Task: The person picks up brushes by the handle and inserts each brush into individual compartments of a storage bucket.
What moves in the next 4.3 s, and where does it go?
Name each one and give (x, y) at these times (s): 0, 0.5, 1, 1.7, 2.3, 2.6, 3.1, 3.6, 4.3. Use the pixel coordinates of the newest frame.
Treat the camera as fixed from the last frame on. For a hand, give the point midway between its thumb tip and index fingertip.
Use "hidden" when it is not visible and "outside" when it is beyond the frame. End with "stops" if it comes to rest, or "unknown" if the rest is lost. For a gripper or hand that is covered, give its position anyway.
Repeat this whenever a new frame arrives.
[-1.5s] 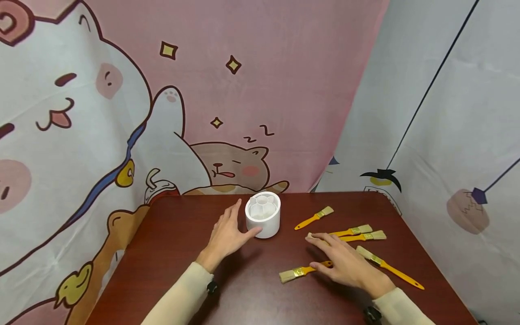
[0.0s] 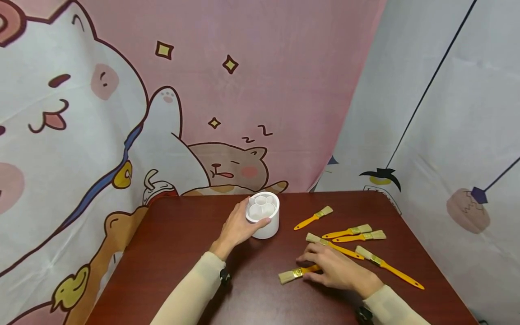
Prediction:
small yellow-handled paintbrush: (304, 271) (304, 271) (304, 271) (300, 270) (298, 255) (297, 244) (296, 225) (288, 208) (278, 201)
right hand: (306, 272) (306, 275) (307, 275) (306, 273) (304, 259) (301, 248) (298, 229) (293, 212) (284, 201)

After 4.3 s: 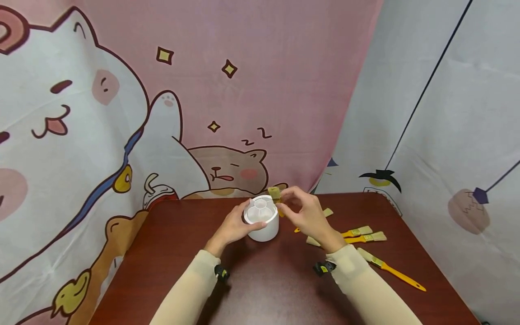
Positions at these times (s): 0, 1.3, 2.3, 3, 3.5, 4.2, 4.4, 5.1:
small yellow-handled paintbrush: (278, 203) (267, 218) (252, 219) stops
right hand: (284, 203) (273, 217) (283, 219) (303, 222) (311, 224) (326, 227) (329, 229) (334, 243)

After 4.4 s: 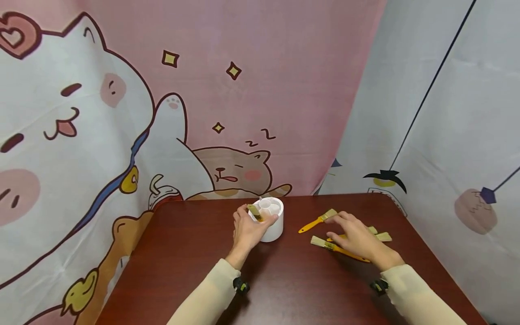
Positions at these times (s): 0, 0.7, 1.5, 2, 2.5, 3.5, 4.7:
small yellow-handled paintbrush: (339, 249) (339, 249) (335, 250) (334, 252) (333, 252) (333, 255) (311, 237)
right hand: (333, 229) (338, 243) (335, 249) (334, 249) (334, 249) (331, 248) (316, 231)

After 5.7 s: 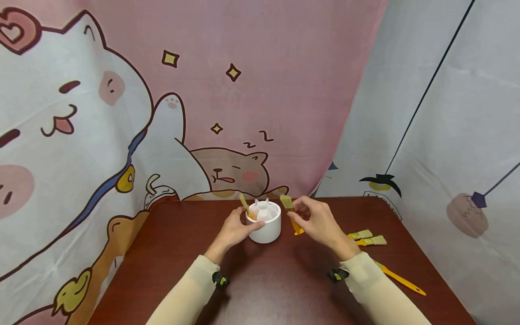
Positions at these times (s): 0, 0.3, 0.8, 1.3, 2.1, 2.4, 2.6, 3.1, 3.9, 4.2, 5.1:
small yellow-handled paintbrush: (292, 215) (288, 208) (278, 201) (273, 199) (265, 205) (264, 207) (265, 210) (264, 213) (259, 218) stops
right hand: (296, 214) (292, 206) (283, 199) (277, 197) (269, 202) (269, 205) (269, 206) (269, 211) (268, 217) (269, 217) (285, 218)

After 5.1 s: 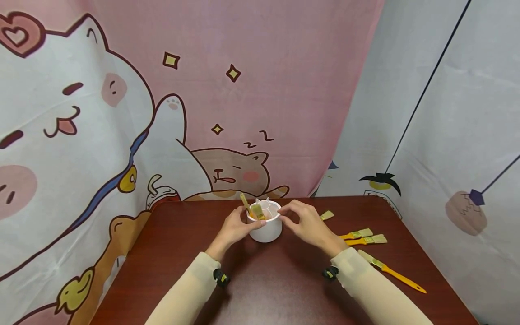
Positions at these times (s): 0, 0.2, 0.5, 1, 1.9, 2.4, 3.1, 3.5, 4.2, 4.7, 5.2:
right hand: (285, 217) (290, 218) (296, 221) (306, 224) (320, 227) (332, 226) (355, 235) (371, 246) (385, 265) stops

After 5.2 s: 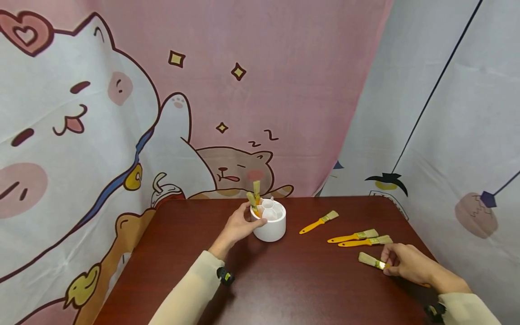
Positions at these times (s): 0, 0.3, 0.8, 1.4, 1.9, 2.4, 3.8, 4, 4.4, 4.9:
long yellow-handled paintbrush: (392, 270) (392, 270) (384, 264) (366, 256) (351, 247) (345, 245) (321, 234) (316, 232) (308, 227) (302, 225)
right hand: (390, 267) (388, 267) (381, 261) (363, 252) (351, 245) (345, 242) (323, 228) (317, 226) (311, 223) (305, 221)

